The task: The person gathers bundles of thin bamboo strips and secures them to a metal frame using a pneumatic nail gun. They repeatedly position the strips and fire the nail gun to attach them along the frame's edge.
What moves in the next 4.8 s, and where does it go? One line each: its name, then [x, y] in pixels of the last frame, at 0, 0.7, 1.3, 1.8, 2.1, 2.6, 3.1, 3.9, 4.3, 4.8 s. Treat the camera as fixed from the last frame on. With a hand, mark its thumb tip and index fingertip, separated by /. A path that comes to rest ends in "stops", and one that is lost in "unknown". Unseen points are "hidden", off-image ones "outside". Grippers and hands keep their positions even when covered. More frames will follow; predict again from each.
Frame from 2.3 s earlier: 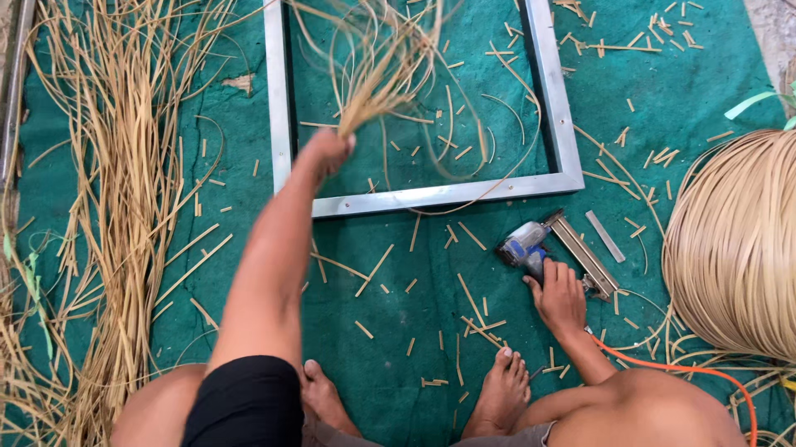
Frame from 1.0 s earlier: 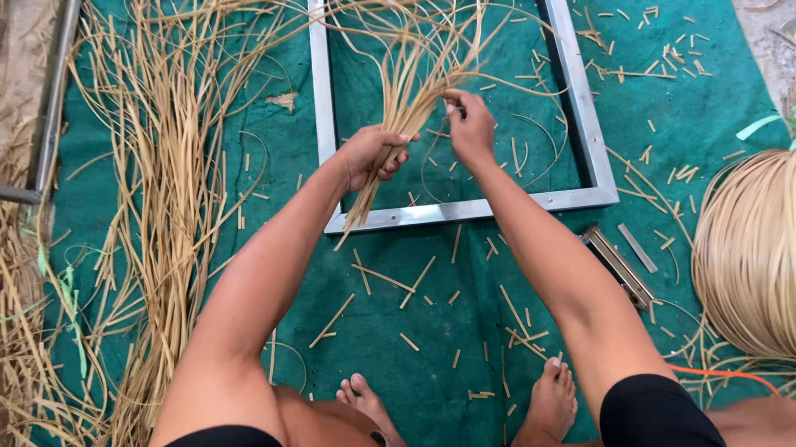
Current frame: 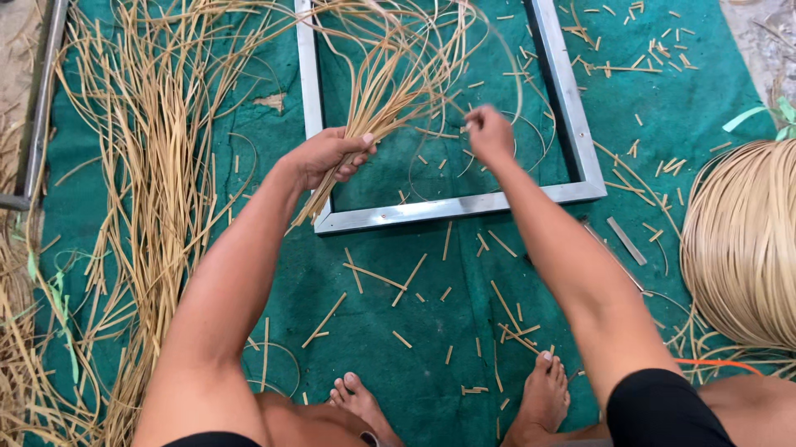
bundle of thin bamboo strips: [373, 99] [357, 107] [358, 99] [350, 85] [347, 98] [391, 101] [391, 103] [384, 92] [380, 103] [393, 109]
single long thin bamboo strip: [512, 68] [461, 85] [514, 207] [370, 357] stops
left hand: [375, 138]/[366, 144] [357, 140]/[351, 147] [358, 134]/[361, 145] [344, 101]/[361, 122] [363, 126]/[356, 130] [408, 140]/[404, 145] [404, 123]/[413, 137] [392, 101]/[406, 116] [391, 111]/[400, 122] [403, 120]/[410, 129]
right hand: [470, 124]/[466, 120] [473, 109]/[472, 112] [530, 177]/[514, 189] [389, 243]/[392, 244] [427, 186]/[429, 189] [406, 90]/[406, 94] [403, 149]/[404, 165] [399, 176]/[405, 192] [412, 188]/[413, 218] [415, 163]/[417, 175]

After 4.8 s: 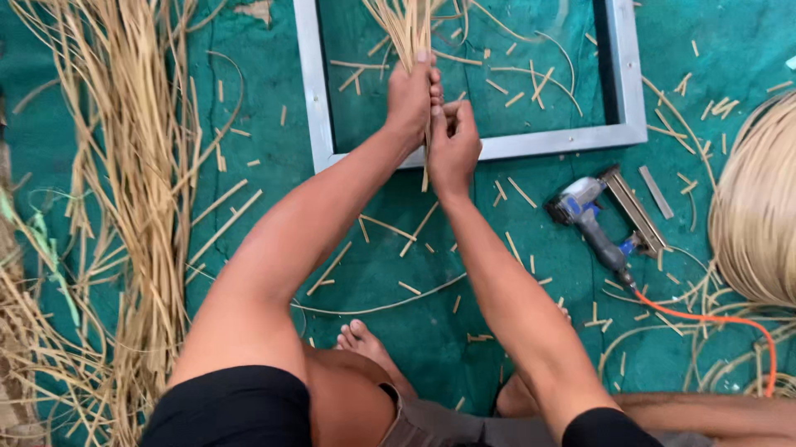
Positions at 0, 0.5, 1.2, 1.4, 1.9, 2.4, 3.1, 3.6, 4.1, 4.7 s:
bundle of thin bamboo strips: [413, 35] [411, 50] [432, 70] [408, 71] [382, 104] [396, 109] [393, 100] [383, 110] [392, 113] [402, 121]
left hand: [423, 50]/[431, 62] [434, 71]/[435, 80] [461, 109]/[470, 116] [440, 122]/[438, 127] [408, 152]/[400, 153] [424, 164]/[413, 167] [418, 148]/[410, 142] [404, 157]/[407, 151] [407, 164]/[399, 159] [416, 182]/[407, 183]
right hand: [438, 107]/[440, 123] [471, 127]/[463, 120] [438, 148]/[435, 138] [423, 154]/[421, 154] [403, 180]/[402, 178] [417, 172]/[416, 185] [403, 164]/[405, 167] [396, 181]/[396, 181] [398, 186]/[401, 187] [409, 206]/[410, 203]

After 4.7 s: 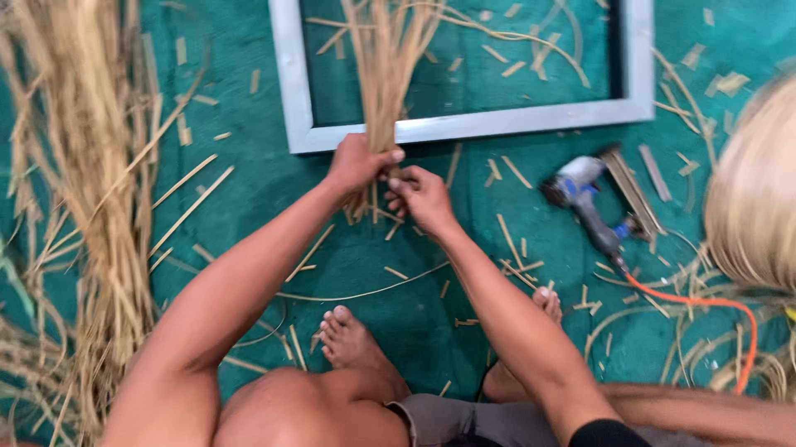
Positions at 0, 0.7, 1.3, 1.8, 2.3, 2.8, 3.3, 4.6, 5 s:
bundle of thin bamboo strips: [383, 84] [381, 88] [398, 78] [392, 51] [407, 23] [549, 17] [612, 29] [600, 49] [601, 56]
blue and gray pneumatic nail gun: [587, 201] [587, 201] [587, 201] [587, 201] [587, 201] [587, 201] [587, 201] [735, 122] [671, 113]
square silver metal frame: [463, 37] [463, 37] [463, 37] [463, 37] [463, 37] outside outside [493, 43] [493, 43]
left hand: [399, 156]/[389, 156] [402, 158]/[393, 154] [417, 146]/[408, 146] [413, 122]/[401, 118] [417, 105]/[385, 112] [565, 91]/[551, 89] [624, 90]/[608, 85] [601, 114]/[582, 111] [601, 118]/[579, 114]
right hand: [390, 182]/[392, 178] [393, 175]/[391, 174] [406, 159]/[408, 161] [426, 169]/[436, 146] [640, 215]/[636, 208] [657, 103]/[657, 92] [661, 107]/[661, 96] [757, 149]/[750, 143] [678, 138]/[699, 120]

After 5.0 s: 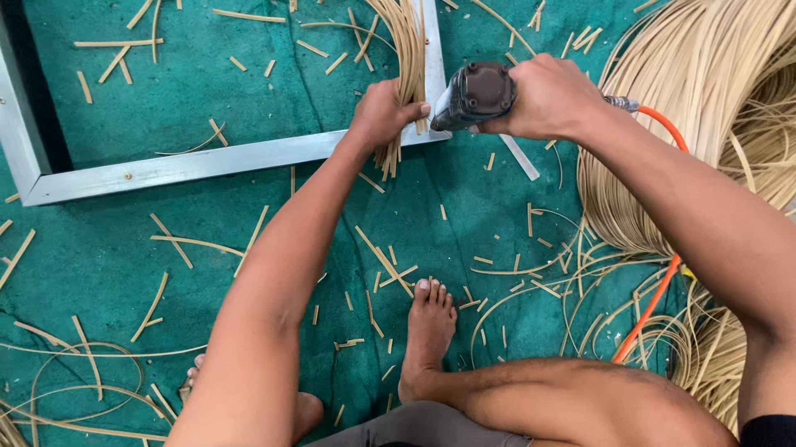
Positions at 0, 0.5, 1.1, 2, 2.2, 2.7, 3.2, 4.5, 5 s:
bundle of thin bamboo strips: [408, 40] [411, 44] [411, 45] [408, 46] [409, 47] [409, 42] [409, 45] [344, 1] [338, 18]
blue and gray pneumatic nail gun: [488, 97] [477, 100] [472, 108] [468, 102] [468, 106] [470, 98] [465, 104] [444, 227] [444, 227]
left hand: [427, 109]/[408, 107] [427, 111]/[408, 107] [426, 112]/[411, 109] [426, 113]/[412, 109] [425, 112]/[414, 107] [424, 109]/[413, 103] [425, 107]/[412, 104] [398, 64]/[401, 51] [382, 85]/[376, 86]
right hand: [474, 133]/[499, 106] [467, 136]/[492, 110] [473, 133]/[495, 116] [459, 137]/[479, 104] [468, 135]/[491, 112] [460, 136]/[485, 107] [462, 132]/[484, 114] [397, 102]/[397, 89] [384, 101]/[380, 98]

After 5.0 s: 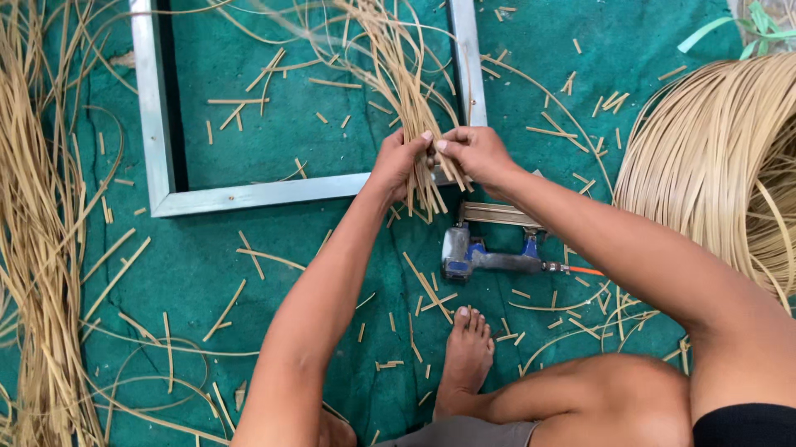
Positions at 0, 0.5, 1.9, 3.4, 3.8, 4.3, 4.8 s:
bundle of thin bamboo strips: [404, 87] [413, 99] [419, 109] [421, 113] [424, 113] [427, 108] [430, 101]
left hand: [434, 135]/[429, 136] [450, 146]/[439, 148] [453, 151]/[441, 158] [462, 157]/[452, 163] [460, 160]/[450, 165] [457, 160]/[446, 165] [450, 153]/[440, 153]
right hand: [435, 147]/[432, 145] [449, 156]/[445, 157] [447, 179]/[447, 174] [454, 177]/[452, 176] [453, 180]/[454, 182] [450, 180]/[450, 179] [487, 262]/[486, 247]

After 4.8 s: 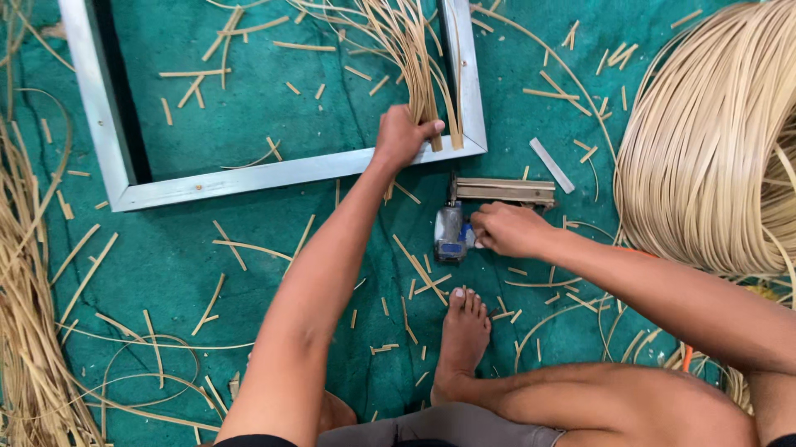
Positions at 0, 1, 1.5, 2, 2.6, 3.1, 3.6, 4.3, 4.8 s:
bundle of thin bamboo strips: [414, 65] [402, 52] [400, 46] [392, 32] [397, 35] stops
right hand: [482, 243]/[481, 228] [472, 244]/[480, 235] [474, 245]/[477, 237] [474, 227]/[481, 220] [478, 164]/[474, 147] [479, 159]/[475, 144] [480, 156]/[481, 152] [476, 160]/[480, 156] [478, 165]/[479, 159]

